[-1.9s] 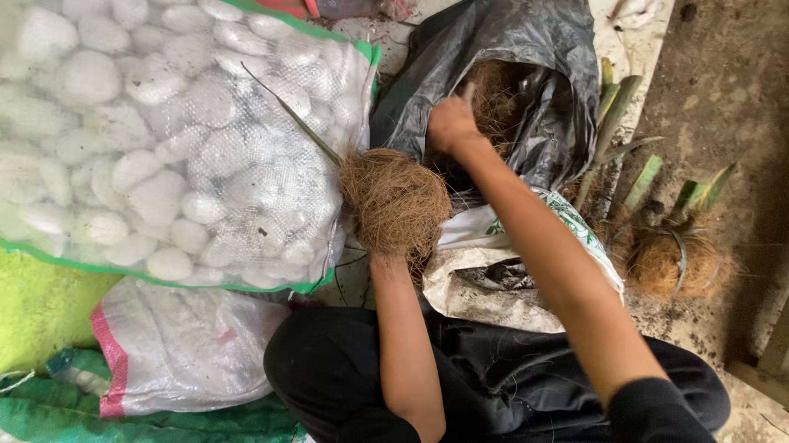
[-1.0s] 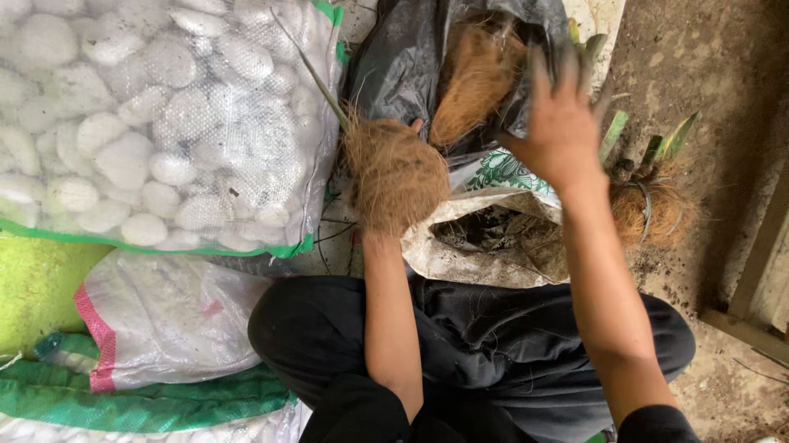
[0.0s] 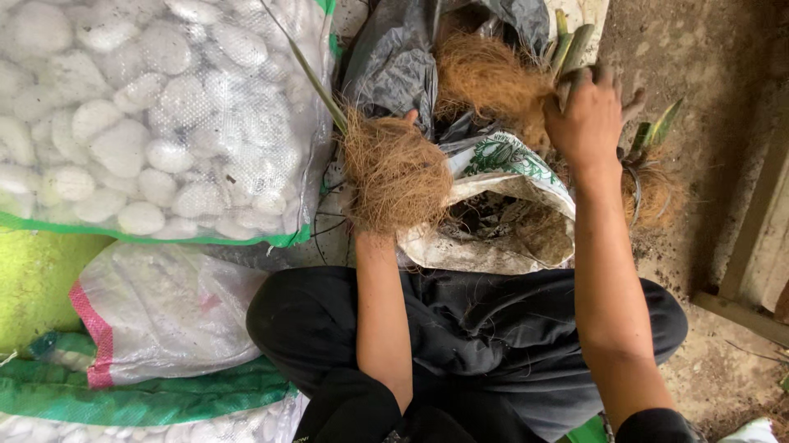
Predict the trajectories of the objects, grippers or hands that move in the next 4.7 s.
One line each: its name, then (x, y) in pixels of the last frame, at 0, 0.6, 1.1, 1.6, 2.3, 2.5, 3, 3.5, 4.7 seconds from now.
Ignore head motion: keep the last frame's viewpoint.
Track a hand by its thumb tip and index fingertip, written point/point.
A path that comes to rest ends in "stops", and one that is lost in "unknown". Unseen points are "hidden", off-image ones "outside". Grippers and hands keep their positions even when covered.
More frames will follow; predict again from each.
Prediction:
coir-wrapped plant ball with a green leaf: (396, 174) (403, 166) (421, 186) (376, 181) (402, 190) (383, 221) (450, 185) (455, 192) (511, 274)
clump of loose coconut fiber: (496, 80) (456, 41) (436, 90) (479, 95) (540, 77) (611, 72) (704, 89) (680, 218) (549, 275)
left hand: (368, 167)/(387, 120) (369, 162)/(388, 119) (381, 165)/(401, 130) (343, 164)/(363, 131) (381, 160)/(410, 135) (348, 167)/(379, 141) (418, 147)/(453, 137) (402, 180)/(444, 160) (505, 311)/(463, 241)
right hand: (551, 86)/(562, 75) (482, 67)/(497, 38) (476, 95)/(497, 75) (564, 71)/(570, 61) (588, 68)/(576, 42) (701, 41)/(676, 5) outside/(762, 24) (574, 267)/(615, 228) (505, 337)/(561, 258)

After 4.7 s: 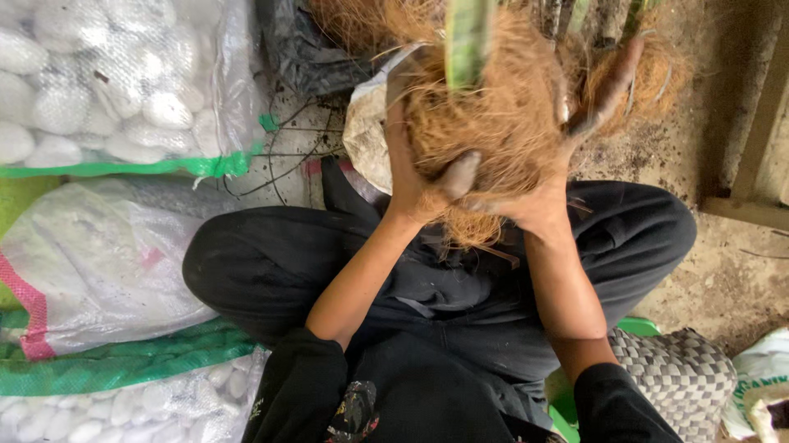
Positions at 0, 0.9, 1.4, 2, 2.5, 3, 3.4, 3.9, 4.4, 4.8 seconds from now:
coir-wrapped plant ball with a green leaf: (475, 117) (541, 127) (515, 176) (463, 139) (467, 169) (456, 129) (475, 131) (456, 129) (467, 150) (458, 123)
clump of loose coconut fiber: (524, 105) (578, 110) (535, 173) hidden hidden hidden hidden hidden hidden hidden
left hand: (470, 165)/(409, 83) (516, 256)/(534, 160) (504, 245)/(406, 127) (455, 149)/(421, 70) (464, 155)/(471, 101) (408, 158)/(405, 94) (425, 113)/(440, 89) (380, 103)/(410, 83) (408, 117)/(454, 116) (408, 120)/(430, 76)
right hand: (475, 201)/(542, 92) (571, 171)/(548, 134) (524, 224)/(530, 162) (498, 148)/(530, 81) (489, 154)/(490, 90) (562, 157)/(608, 66) (494, 159)/(539, 103) (529, 160)/(554, 65) (499, 119)/(516, 77) (458, 154)/(471, 100)

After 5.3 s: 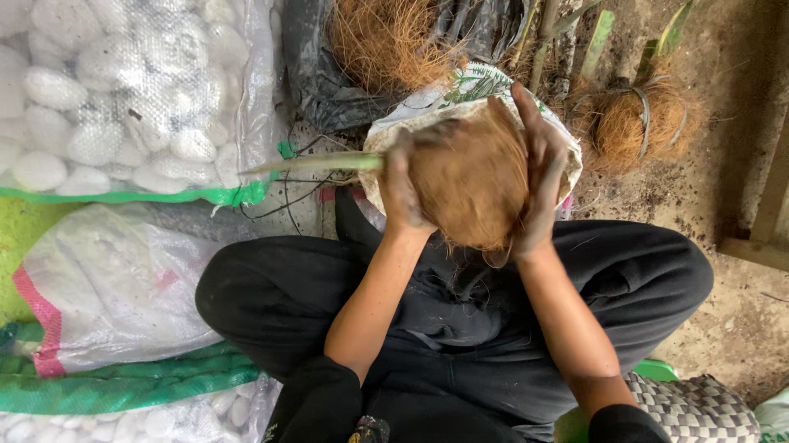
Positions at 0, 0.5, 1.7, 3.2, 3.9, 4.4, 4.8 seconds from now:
coir-wrapped plant ball with a green leaf: (469, 178) (487, 190) (490, 179) (484, 201) (471, 188) (483, 196) (466, 179)
left hand: (400, 139)/(442, 149) (438, 165)/(474, 159) (446, 157)/(479, 140) (448, 169)/(477, 162) (424, 157)/(463, 153) (458, 169)/(485, 160) (413, 147)/(440, 135)
right hand: (529, 182)/(520, 109) (545, 157)/(520, 125) (494, 204)/(507, 144) (513, 185)/(523, 128) (507, 182)/(506, 126) (515, 179)/(495, 138) (477, 213)/(509, 146)

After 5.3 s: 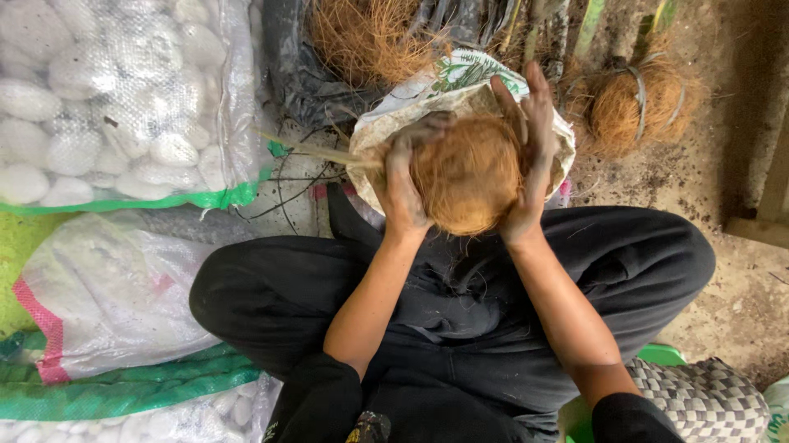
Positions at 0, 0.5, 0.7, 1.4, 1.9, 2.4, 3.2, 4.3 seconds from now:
coir-wrapped plant ball with a green leaf: (465, 172) (469, 181) (459, 166) (455, 168) (452, 183) (476, 188) (461, 173) (458, 168)
left hand: (404, 142)/(435, 139) (422, 155)/(461, 165) (393, 137)/(421, 131) (398, 142)/(415, 109) (403, 144)/(434, 138) (444, 167)/(469, 158) (407, 137)/(420, 131) (392, 141)/(431, 130)
right hand: (520, 180)/(523, 111) (532, 152)/(506, 114) (496, 206)/(517, 105) (469, 211)/(500, 126) (485, 182)/(515, 99) (513, 165)/(489, 135) (513, 165)/(505, 101) (487, 208)/(507, 118)

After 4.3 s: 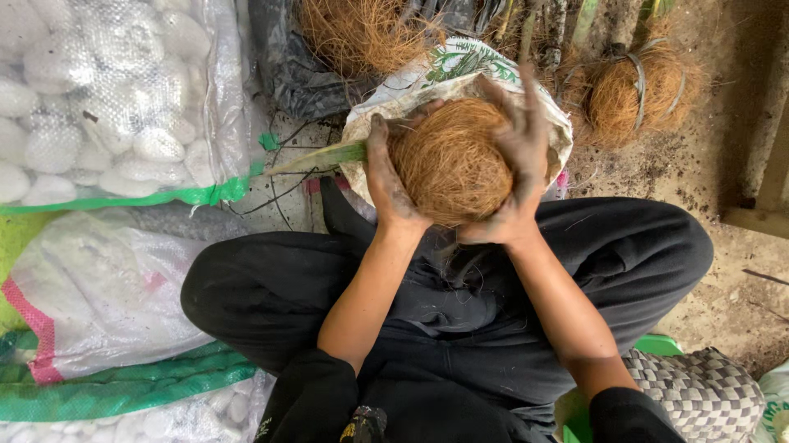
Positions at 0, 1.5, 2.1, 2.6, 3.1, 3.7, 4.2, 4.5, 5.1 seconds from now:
coir-wrapped plant ball with a green leaf: (454, 161) (468, 175) (470, 172) (473, 162) (469, 168) (457, 172) (451, 168) (472, 174) (478, 181)
left hand: (386, 134)/(425, 121) (425, 144)/(456, 124) (434, 152)/(461, 131) (426, 145)/(452, 127) (395, 142)/(441, 121) (390, 144)/(434, 126) (385, 141)/(429, 126) (424, 145)/(461, 120) (427, 155)/(469, 129)
right hand: (484, 202)/(504, 108) (492, 169)/(492, 117) (498, 171)/(497, 115) (480, 169)/(497, 115) (483, 200)/(488, 131) (468, 212)/(478, 140) (476, 197)/(488, 116) (496, 163)/(500, 120) (507, 155)/(501, 105)

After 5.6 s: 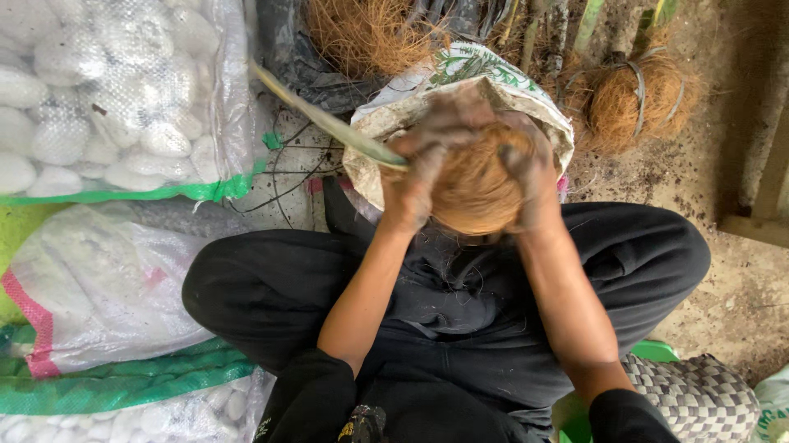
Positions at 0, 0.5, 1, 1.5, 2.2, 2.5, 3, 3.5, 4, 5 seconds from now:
coir-wrapped plant ball with a green leaf: (471, 176) (469, 174) (467, 168) (458, 166) (463, 167) (463, 184) (357, 174) (287, 189) (299, 204) (305, 220)
left hand: (433, 146)/(463, 144) (422, 147)/(462, 134) (396, 149)/(438, 123) (398, 157)/(447, 131) (417, 145)/(454, 125) (439, 174)/(460, 145) (320, 154)/(321, 126) (249, 177)/(263, 150) (271, 194)/(289, 168) (295, 217)/(298, 185)
right hand: (511, 151)/(495, 122) (489, 189)/(500, 138) (493, 206)/(500, 130) (477, 195)/(503, 127) (478, 194)/(492, 140) (499, 200)/(493, 140) (458, 103)/(372, 102) (285, 125)/(271, 119) (323, 115)/(299, 123) (315, 116)/(294, 100)

